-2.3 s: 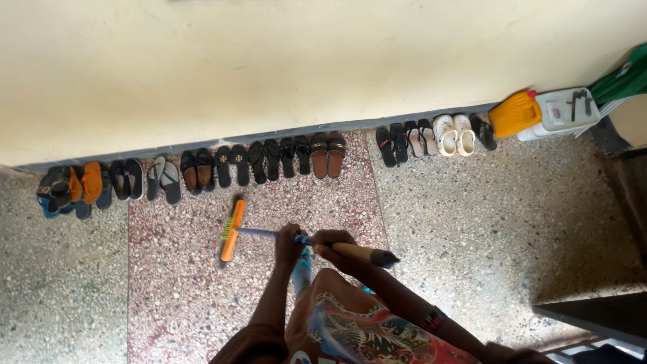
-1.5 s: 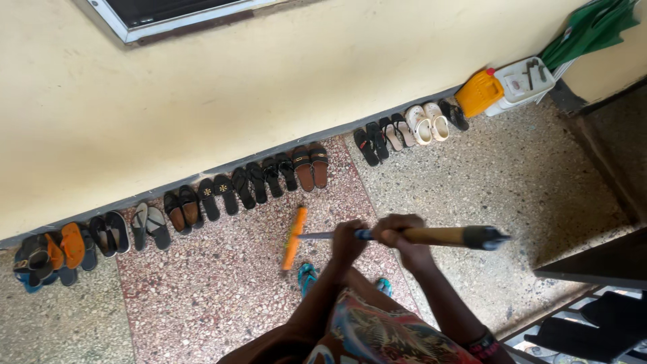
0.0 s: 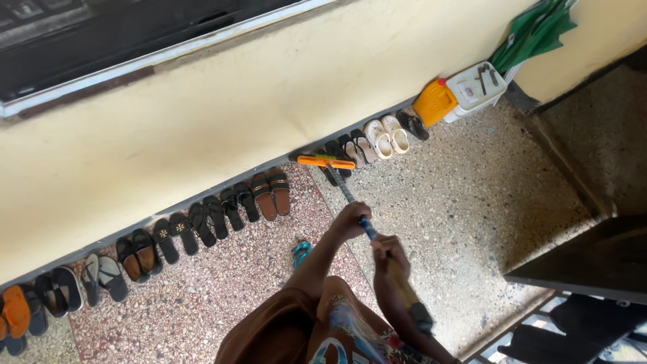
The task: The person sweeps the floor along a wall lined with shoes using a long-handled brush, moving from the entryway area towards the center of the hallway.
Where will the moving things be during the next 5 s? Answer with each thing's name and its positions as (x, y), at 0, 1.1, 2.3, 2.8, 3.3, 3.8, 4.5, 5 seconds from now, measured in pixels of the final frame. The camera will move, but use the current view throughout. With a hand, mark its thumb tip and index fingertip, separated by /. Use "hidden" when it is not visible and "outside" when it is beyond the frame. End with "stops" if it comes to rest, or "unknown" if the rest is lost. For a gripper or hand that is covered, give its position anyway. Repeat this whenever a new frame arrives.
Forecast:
long-handled brush with orange head: (366, 224) (372, 238) (383, 265) (398, 246) (401, 224) (407, 220) (407, 218) (390, 232)
left hand: (369, 224)/(364, 221) (372, 236)/(363, 233) (388, 259)/(378, 259) (403, 235)/(393, 243) (396, 220)/(391, 223) (404, 212)/(397, 218) (403, 215)/(396, 219) (390, 232)/(383, 231)
right hand: (378, 246)/(376, 255) (381, 257)/(383, 267) (393, 282)/(397, 296) (414, 264)/(425, 276) (420, 235)/(426, 245) (429, 229)/(439, 237) (432, 219)/(435, 230) (411, 238)/(413, 251)

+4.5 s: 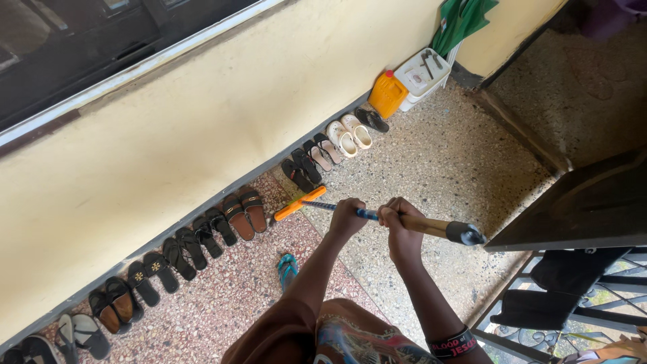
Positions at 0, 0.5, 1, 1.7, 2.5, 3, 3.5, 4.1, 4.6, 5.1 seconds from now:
long-handled brush with orange head: (367, 214) (355, 230) (365, 242) (391, 303) (363, 334) (305, 355) (323, 353) outside outside (395, 332)
left hand: (366, 212)/(360, 217) (359, 230)/(352, 231) (371, 241)/(360, 244) (394, 291)/(389, 292) (372, 311)/(365, 320) (313, 327)/(311, 336) (336, 327)/(329, 336) (350, 344)/(342, 349) (301, 338)/(299, 346) (393, 310)/(386, 321)
right hand: (385, 211)/(389, 221) (368, 234)/(372, 246) (381, 247)/(385, 258) (416, 322)/(427, 335) (373, 361)/outside outside outside outside outside (415, 359)/(423, 363)

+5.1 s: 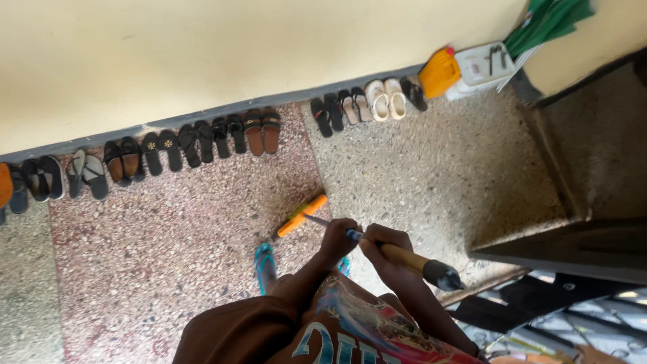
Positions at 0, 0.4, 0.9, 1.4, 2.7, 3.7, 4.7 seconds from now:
long-handled brush with orange head: (354, 235) (382, 205) (414, 231) (357, 172) (229, 80) (301, 153) (291, 152)
left hand: (360, 229)/(350, 236) (381, 206)/(378, 205) (412, 238)/(403, 237) (358, 175)/(352, 174) (246, 83)/(243, 90) (290, 161)/(299, 167) (287, 163)/(291, 169)
right hand: (361, 243)/(367, 249) (399, 217)/(403, 224) (436, 224)/(437, 235) (352, 164)/(364, 174) (210, 44)/(204, 33) (288, 123)/(292, 116) (273, 111)/(276, 109)

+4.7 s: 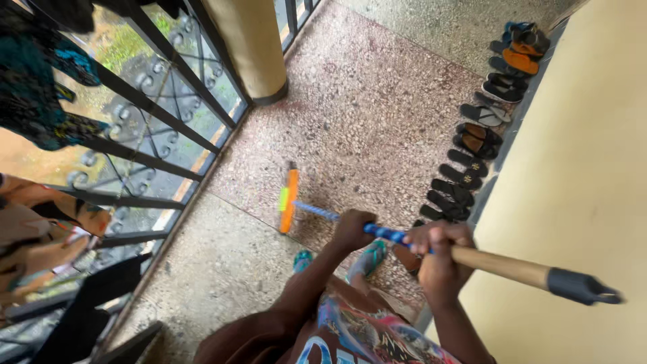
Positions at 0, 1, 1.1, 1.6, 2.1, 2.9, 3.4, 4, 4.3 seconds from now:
long-handled brush with orange head: (384, 233) (469, 181) (488, 172) (410, 155) (409, 121) (438, 79) (463, 60) (316, 77) (371, 36)
left hand: (377, 230)/(370, 229) (446, 191)/(445, 187) (471, 186)/(466, 182) (392, 167)/(386, 166) (394, 140)/(395, 136) (425, 102)/(420, 102) (460, 78)/(456, 79) (314, 100)/(311, 101) (369, 68)/(365, 71)
right hand: (435, 234)/(434, 240) (544, 152)/(542, 163) (550, 141)/(550, 150) (464, 125)/(461, 134) (468, 84)/(464, 91) (487, 35)/(489, 41) (486, 11)/(492, 18) (341, 30)/(344, 35) outside

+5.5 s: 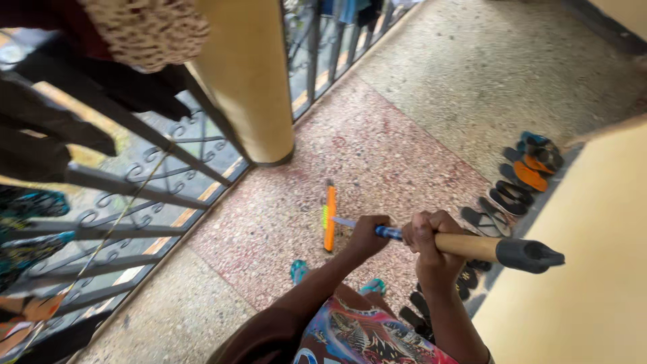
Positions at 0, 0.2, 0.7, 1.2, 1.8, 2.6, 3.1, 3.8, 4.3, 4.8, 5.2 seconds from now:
long-handled brush with orange head: (389, 233) (441, 252) (488, 263) (508, 269) (367, 177) (521, 192) (503, 168) (318, 169) (384, 193) (480, 236) (420, 217)
left hand: (389, 231)/(382, 232) (447, 256)/(444, 253) (489, 261)/(486, 253) (496, 272)/(491, 267) (368, 186)/(364, 186) (515, 200)/(505, 199) (492, 179)/(487, 180) (324, 173)/(320, 175) (371, 196)/(365, 199) (475, 240)/(471, 236) (421, 220)/(411, 220)
right hand: (418, 222)/(422, 235) (453, 238)/(456, 249) (495, 253)/(497, 259) (549, 257)/(548, 271) (376, 155)/(381, 169) (543, 163)/(542, 175) (523, 147)/(526, 156) (333, 134)/(338, 144) (428, 172)/(429, 185) (505, 230)/(508, 236) (444, 201)/(455, 211)

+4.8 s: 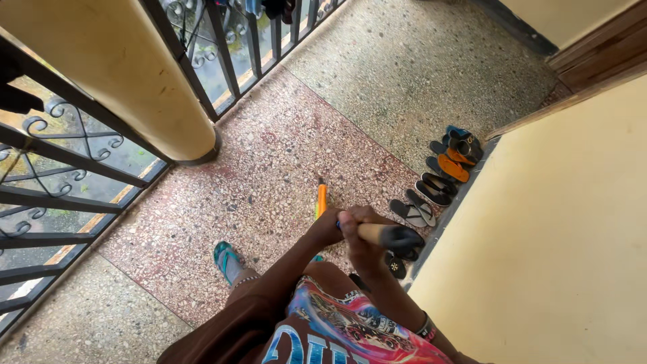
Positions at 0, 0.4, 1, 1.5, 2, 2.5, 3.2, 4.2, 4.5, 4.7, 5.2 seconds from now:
long-handled brush with orange head: (346, 225) (292, 210) (153, 203) (144, 169) (118, 229) (181, 301) (35, 265) outside outside outside outside
left hand: (356, 230)/(354, 226) (310, 213)/(303, 213) (186, 209)/(178, 209) (180, 190)/(173, 195) (149, 240)/(149, 245) (209, 286)/(212, 295) (71, 255)/(75, 258) outside (46, 348)/(53, 350) outside (48, 351)/(52, 352)
right hand: (346, 217)/(351, 223) (287, 191)/(298, 201) (125, 179)/(138, 187) (95, 113)/(106, 111) (46, 211)/(42, 197) (101, 312)/(93, 301) outside outside outside outside outside

